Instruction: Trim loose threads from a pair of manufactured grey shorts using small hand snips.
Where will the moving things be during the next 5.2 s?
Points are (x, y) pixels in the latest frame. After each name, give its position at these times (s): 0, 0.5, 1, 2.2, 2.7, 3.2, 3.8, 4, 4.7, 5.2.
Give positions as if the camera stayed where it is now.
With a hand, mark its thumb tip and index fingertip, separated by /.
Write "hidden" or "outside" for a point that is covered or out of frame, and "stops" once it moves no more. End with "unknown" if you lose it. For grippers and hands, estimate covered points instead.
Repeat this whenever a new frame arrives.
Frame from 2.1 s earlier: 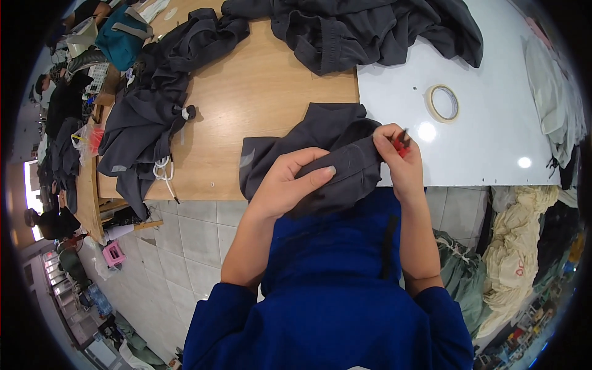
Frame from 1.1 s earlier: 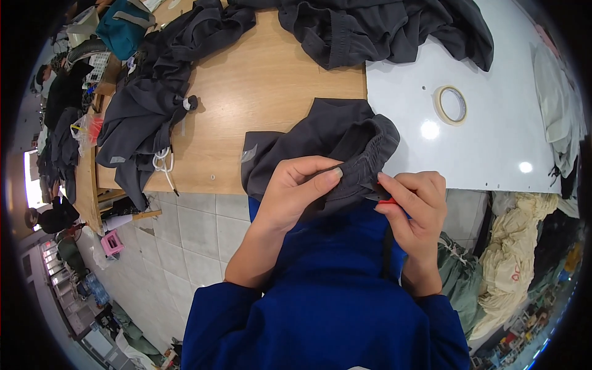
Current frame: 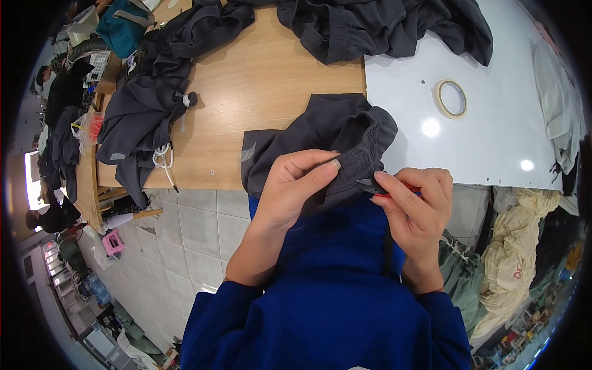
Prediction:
red thread snips: (383, 191) (383, 190) (384, 184) (383, 178) (383, 181) (381, 181) (387, 179) (386, 179) (394, 181) (455, 151)
right hand: (377, 200)/(381, 177) (375, 197)/(381, 179) (380, 194)/(385, 174) (380, 190)/(386, 167) (377, 190)/(383, 169) (376, 190)/(382, 170) (381, 188)/(388, 165) (379, 187)/(386, 164) (365, 180)/(371, 155) (431, 140)/(434, 130)

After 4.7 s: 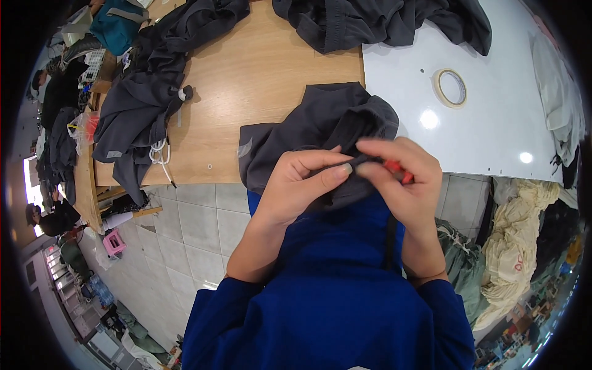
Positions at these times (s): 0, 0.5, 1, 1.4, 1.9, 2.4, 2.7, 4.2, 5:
red thread snips: (396, 169) (456, 139) (385, 173) (385, 172) (381, 172) (397, 174) (416, 159) (387, 159) (388, 159)
left hand: (343, 173)/(352, 162) (323, 159)/(335, 148) (328, 157)/(342, 147) (329, 156)/(342, 146) (331, 157)/(345, 147) (335, 164)/(346, 153) stops
right hand: (366, 168)/(372, 142) (432, 128)/(435, 118) (380, 186)/(382, 157) (381, 184)/(382, 158) (377, 183)/(379, 158) (371, 174)/(377, 152) (386, 148)/(389, 145) (379, 174)/(384, 141) (382, 173)/(385, 141)

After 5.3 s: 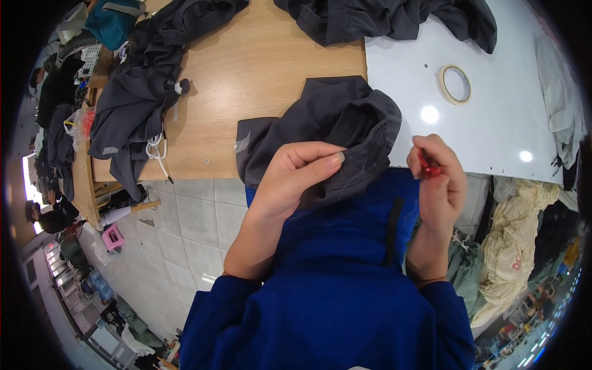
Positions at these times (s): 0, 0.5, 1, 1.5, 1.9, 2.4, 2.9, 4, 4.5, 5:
grey shorts: (324, 132) (322, 134) (323, 136) (324, 135) (324, 135) (324, 135) (324, 136) (324, 146) stops
red thread snips: (427, 166) (423, 229) (391, 166) (395, 167) (392, 166) (401, 165) (394, 170) (466, 158) (406, 165) (402, 144)
left hand: (336, 161)/(349, 151) (334, 162)/(345, 151) (338, 166)/(350, 158) (337, 166)/(350, 158) (339, 167)/(352, 159) (329, 162)/(346, 157) (327, 162)/(348, 157) (355, 214)/(369, 202) (295, 165)/(301, 161) (340, 205)/(344, 182)
right hand: (423, 185)/(411, 140) (392, 227)/(388, 205) (385, 178)/(389, 154) (391, 178)/(393, 156) (388, 180)/(388, 155) (393, 177)/(398, 155) (386, 185)/(391, 161) (454, 136)/(444, 126) (384, 147)/(376, 136) (373, 133)/(363, 120)

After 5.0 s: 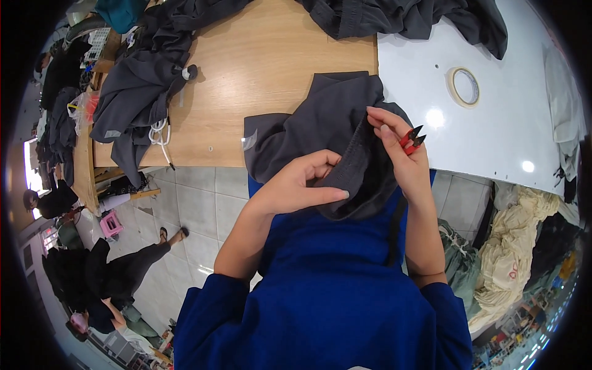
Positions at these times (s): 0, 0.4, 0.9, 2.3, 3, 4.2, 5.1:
grey shorts: (330, 138) (333, 131) (336, 128) (335, 127) (336, 128) (322, 128) (331, 126)
red thread snips: (411, 142) (403, 175) (434, 192) (385, 171) (385, 171) (408, 174) (405, 179)
left hand: (346, 199)/(350, 176) (349, 188)/(348, 171) (356, 179)/(358, 160) (325, 186)/(337, 176) (326, 187)/(338, 176) (374, 167)/(381, 154) (363, 164)/(364, 152)
right hand: (383, 128)/(373, 115) (364, 160)/(368, 150) (397, 203)/(408, 159) (379, 185)/(391, 155) (380, 187)/(391, 158) (381, 156)/(380, 146) (368, 161)/(377, 138)

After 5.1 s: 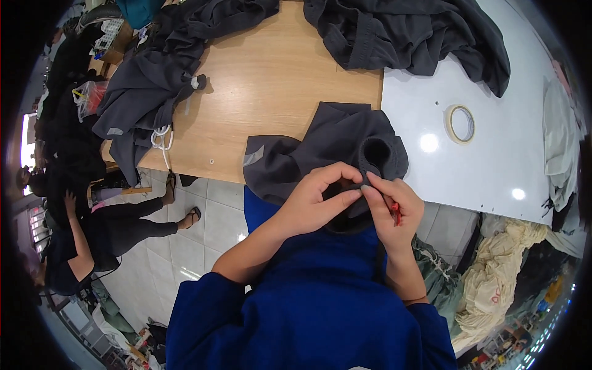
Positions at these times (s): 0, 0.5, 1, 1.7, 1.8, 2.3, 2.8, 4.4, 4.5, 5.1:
red thread snips: (394, 210) (457, 227) (380, 202) (392, 206) (397, 209) (413, 213) (378, 202) (377, 204) (383, 203) (391, 203)
left hand: (357, 194)/(359, 182) (342, 198)/(341, 187) (342, 196)/(336, 190) (350, 200)/(361, 178) (350, 196)/(360, 177) (340, 175)/(354, 170) (344, 184)/(355, 182) (331, 176)/(352, 174) (333, 180)/(352, 177) (340, 193)/(355, 179)
right hand: (361, 191)/(372, 171) (436, 202)/(431, 200) (352, 192)/(355, 175) (354, 205)/(363, 174) (363, 190)/(366, 183) (409, 218)/(398, 178) (372, 209)/(377, 187) (362, 193)/(367, 176) (359, 191)/(363, 174) (371, 180)/(374, 175)

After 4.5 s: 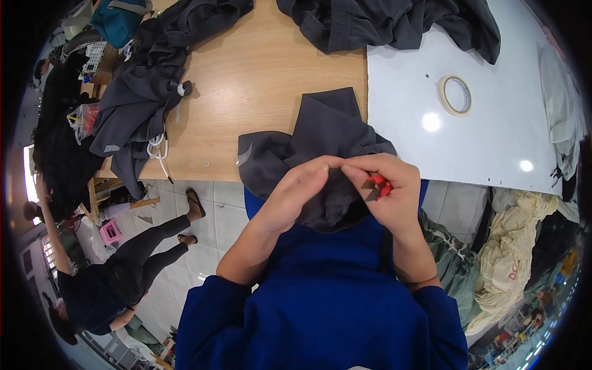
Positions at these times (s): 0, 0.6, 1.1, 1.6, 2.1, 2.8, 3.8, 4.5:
grey shorts: (322, 148) (321, 149) (321, 153) (322, 150) (322, 151) (323, 159) (326, 160) (326, 153)
red thread snips: (378, 186) (387, 185) (401, 188) (363, 172) (383, 177) (375, 211) (365, 177) (383, 176)
left hand: (322, 168)/(343, 162) (330, 180)/(346, 164) (322, 165)/(332, 154) (323, 165)/(335, 158) (324, 163)/(342, 165) (325, 153)/(347, 154) (327, 159)/(341, 160) (337, 164)/(345, 163)
right hand: (352, 176)/(354, 158) (363, 163)/(365, 158) (391, 189)/(394, 169) (364, 180)/(371, 164) (361, 184)/(371, 156) (344, 199)/(345, 181) (348, 176)/(355, 186) (367, 172)/(368, 181)

